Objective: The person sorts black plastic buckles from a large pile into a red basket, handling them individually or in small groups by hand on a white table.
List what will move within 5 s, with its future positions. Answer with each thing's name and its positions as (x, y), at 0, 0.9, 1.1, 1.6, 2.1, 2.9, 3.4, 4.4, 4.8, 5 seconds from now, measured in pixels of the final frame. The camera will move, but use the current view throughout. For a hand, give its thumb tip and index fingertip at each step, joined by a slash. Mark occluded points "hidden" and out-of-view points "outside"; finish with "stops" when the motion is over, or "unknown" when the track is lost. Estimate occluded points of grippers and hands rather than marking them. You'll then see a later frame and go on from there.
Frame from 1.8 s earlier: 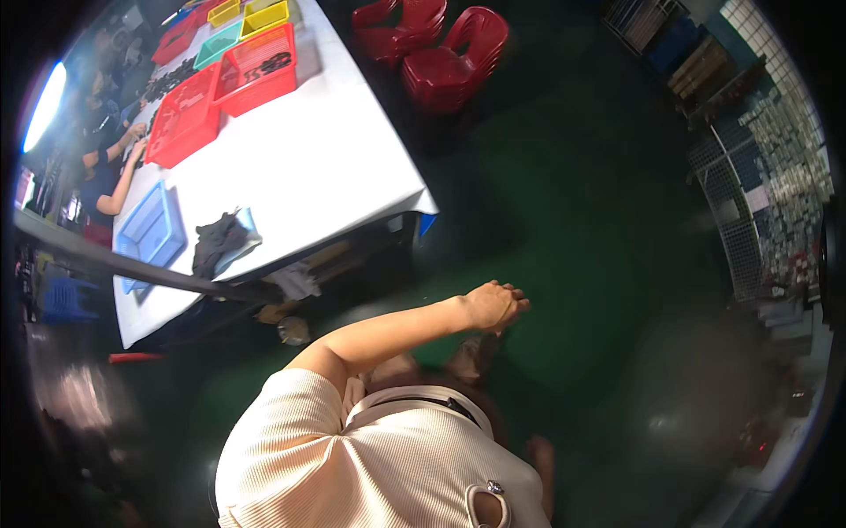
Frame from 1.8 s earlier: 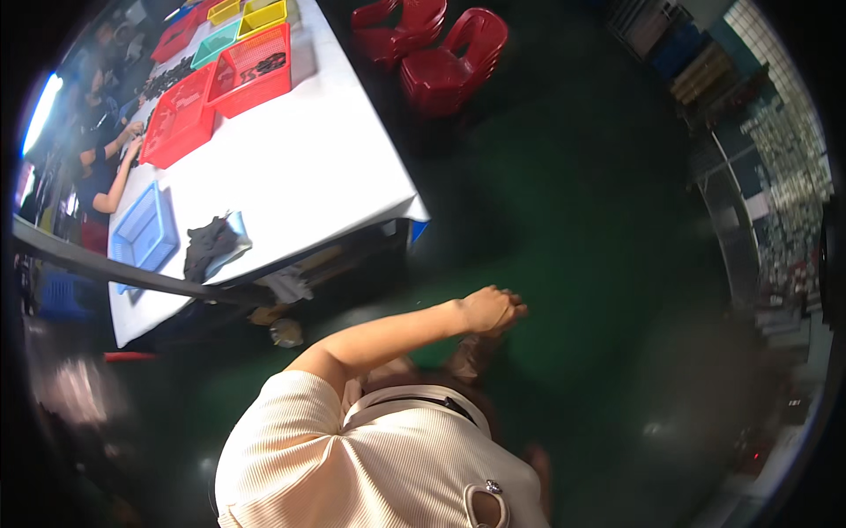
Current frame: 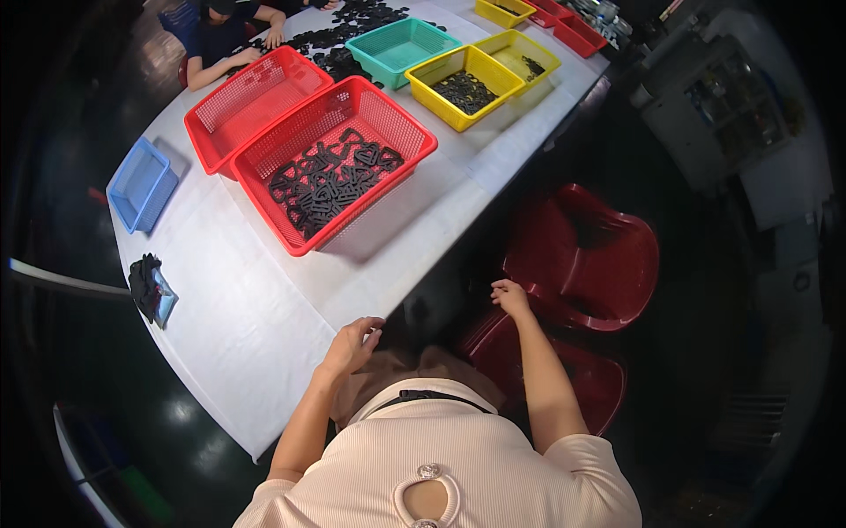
bright yellow basket of black buckles: (464, 86) (464, 86) (464, 86) (464, 86) (468, 84) (497, 70) (491, 66) stops
pale yellow basket with a few hooks: (517, 62) (517, 62) (517, 62) (517, 62) (516, 61) (532, 61) (534, 49) stops
empty green basket: (402, 49) (402, 49) (402, 49) (402, 49) (402, 49) (402, 49) (389, 63) (458, 146) stops
pile of black plastic buckles: (341, 37) (341, 37) (341, 37) (341, 37) (341, 37) (341, 37) (341, 37) (341, 37) (355, 48) (351, 51)
left hand: (377, 332)/(381, 323) (359, 203)/(370, 205) (409, 168)/(406, 165) (452, 147)/(452, 142) (447, 136)/(421, 126) (477, 116)/(455, 105) (403, 102)/(391, 95) (474, 213)/(462, 189) (464, 239)/(441, 231) (461, 253)/(438, 251)
right hand: (494, 288)/(491, 284) (449, 238)/(442, 238) (461, 197)/(451, 200) (493, 157)/(484, 156) (524, 112)/(517, 99) (543, 102)/(537, 94) (530, 83)/(522, 72) (416, 86)/(403, 77) (347, 134)/(328, 130) (341, 120)/(328, 112)

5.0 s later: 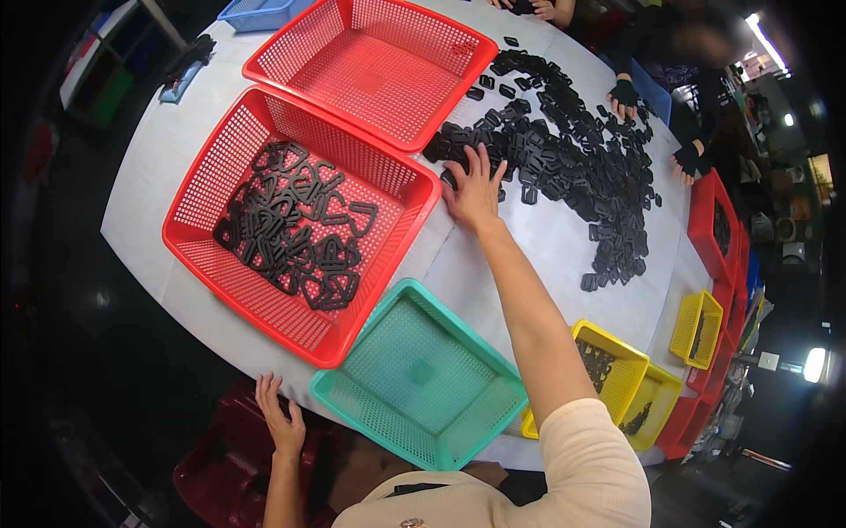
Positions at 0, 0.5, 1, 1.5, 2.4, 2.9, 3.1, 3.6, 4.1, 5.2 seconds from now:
pile of black plastic buckles: (562, 156) (570, 164) (586, 164) (588, 180) (591, 169) (591, 176) (593, 171) (587, 166) (586, 168) (597, 164)
left hand: (290, 405)/(279, 380) (286, 394)/(275, 368) (315, 388)/(300, 362) (314, 388)/(300, 365) (324, 391)/(301, 361) (316, 394)/(308, 376) (314, 397)/(311, 382) (303, 393)/(289, 368) (303, 379)/(281, 354) (297, 352)/(266, 324)
right hand: (440, 187)/(445, 165) (464, 151)/(462, 135) (540, 158)/(545, 143) (412, 187)/(406, 172) (566, 190)/(593, 174) (544, 213)/(594, 224) (554, 186)/(601, 191) (582, 188)/(609, 184) (619, 216)/(635, 235) (619, 307)/(642, 298)

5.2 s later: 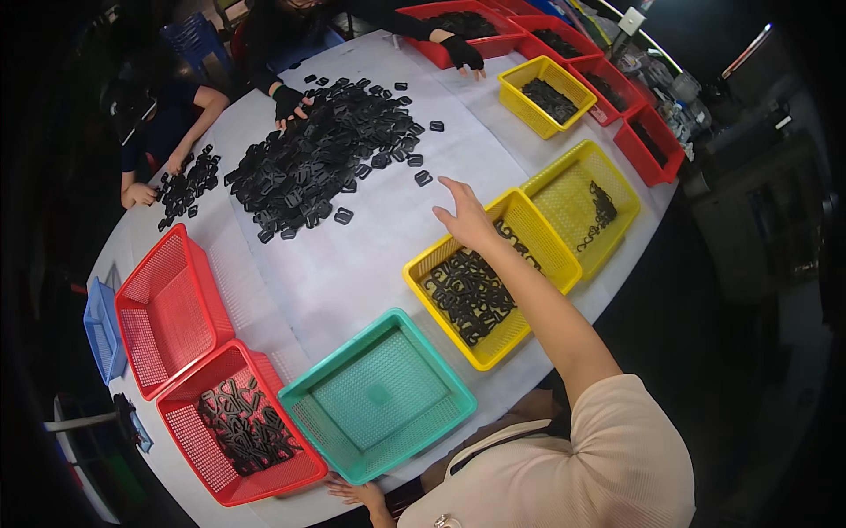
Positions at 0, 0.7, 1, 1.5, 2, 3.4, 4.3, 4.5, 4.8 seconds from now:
bright yellow basket of black buckles: (486, 280) (486, 280) (486, 280) (496, 274) (505, 263) (566, 255) (612, 204) (617, 193) (624, 187)
pale yellow basket with a few hooks: (583, 207) (583, 207) (583, 207) (583, 207) (576, 192) (568, 123) stops
small yellow basket of black parts: (546, 96) (549, 99) (535, 96) (520, 73) stops
empty green basket: (378, 395) (378, 395) (378, 395) (378, 395) (378, 395) (405, 357) (395, 360) (385, 368) (382, 366)
left hand: (359, 469)/(328, 476) (348, 495)/(326, 500) (423, 425)/(404, 412) (477, 348)/(464, 333) (477, 311)/(468, 292) (456, 335)/(431, 309) (457, 338)/(423, 323) (454, 359)/(419, 343) (461, 362)/(430, 341)
right hand: (437, 209)/(445, 177) (559, 145)/(563, 129) (524, 133)/(524, 126) (501, 102)/(502, 87) (582, 250)/(576, 249) (612, 237)/(611, 235) (656, 208)/(652, 209) (635, 207)/(620, 220) (617, 224)/(611, 220)

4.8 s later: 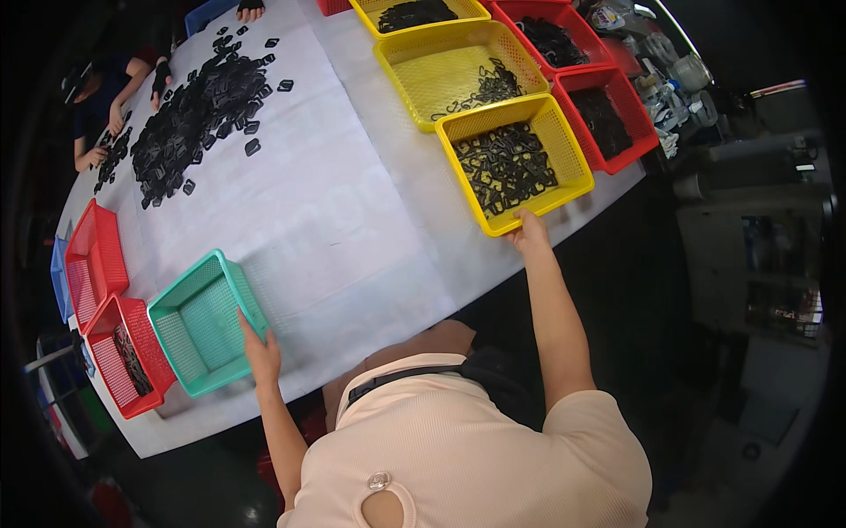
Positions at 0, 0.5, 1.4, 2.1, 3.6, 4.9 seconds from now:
empty green basket: (209, 322) (237, 305) (357, 262) (393, 235) stops
empty large red basket: (95, 261) (95, 261) (92, 263) (140, 218) (191, 206) (186, 220)
left hand: (266, 334)/(237, 308) (318, 313)/(283, 283) (122, 270)/(110, 266) (167, 323)/(134, 312) (140, 284)/(128, 270) (262, 260)/(246, 249)
right hand: (515, 209)/(513, 202) (505, 244)/(492, 237) (364, 198)/(358, 157) (165, 194)/(168, 170) (224, 179)/(223, 142) (296, 108)/(299, 87)

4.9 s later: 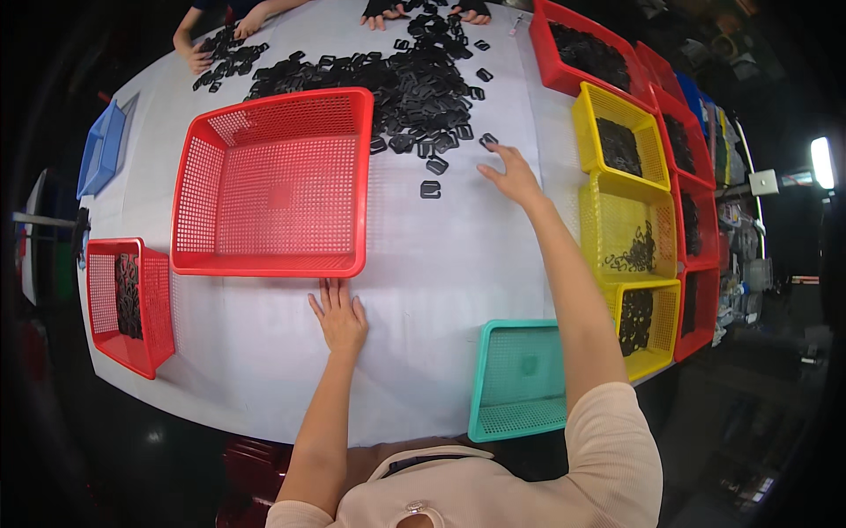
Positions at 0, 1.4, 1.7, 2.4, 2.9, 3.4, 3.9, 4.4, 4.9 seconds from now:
black plastic buckle: hidden hidden hidden (379, 361) (379, 361) (379, 361) (400, 344) stops
left hand: (355, 299)/(342, 277) (356, 299)/(343, 272) (357, 296)/(344, 271) (413, 304)/(423, 289) (381, 342)/(382, 325) (379, 340)/(381, 325) (399, 334)/(404, 325) (425, 297)/(430, 278) (447, 276)/(458, 257)
right hand: (479, 169)/(489, 145) (396, 218)/(391, 195) (398, 298)/(390, 281) (434, 342)/(440, 326) (417, 349)/(420, 334) (413, 380)/(416, 364) (430, 337)/(446, 315) (442, 292)/(460, 275) (463, 290)/(474, 274)

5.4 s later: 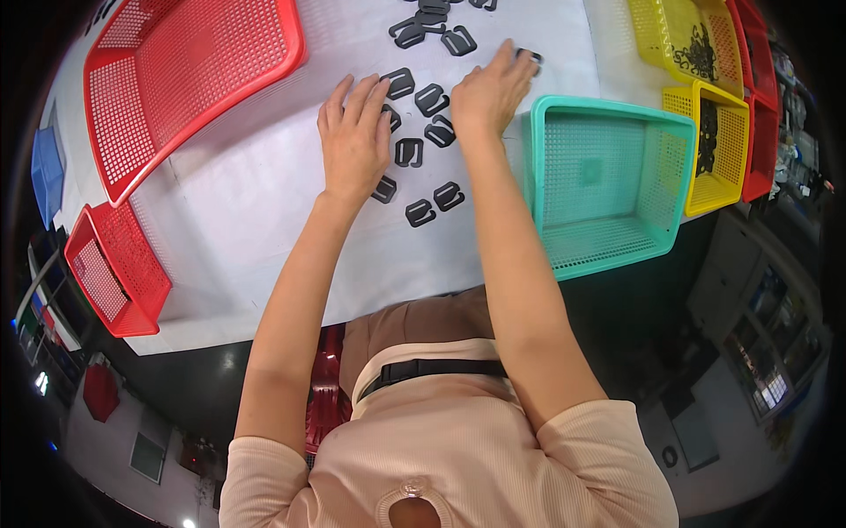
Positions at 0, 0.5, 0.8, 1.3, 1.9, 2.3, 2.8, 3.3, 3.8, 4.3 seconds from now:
black plastic buckle: (529, 59) (485, 48) (484, 60) (471, 107) (467, 109) (457, 141) hidden hidden hidden hidden
black plastic buckle: (448, 197) (448, 197) (448, 197) (448, 197) (448, 197) (448, 197) (411, 215) (435, 188) (447, 193) (447, 193)
black plastic buckle: (383, 189) (382, 189) (382, 188) (381, 188) (366, 189) stops
left hand: (385, 115)/(390, 83) (408, 158)/(406, 128) (408, 151)/(406, 138) (385, 192)/(385, 177) (334, 155)/(336, 143) (301, 142)/(304, 125) (380, 216)/(405, 188) (372, 197)/(378, 170) (382, 103)/(368, 62) (444, 129)/(423, 116)
right hand: (466, 73)/(502, 45) (478, 61)/(480, 42) (486, 67)/(484, 51) (468, 128)/(478, 93) (470, 127)/(471, 106) (470, 141)/(481, 118) (427, 217)/(405, 204) (440, 198)/(435, 188) (597, 184)/(615, 152) (594, 209)/(614, 183)

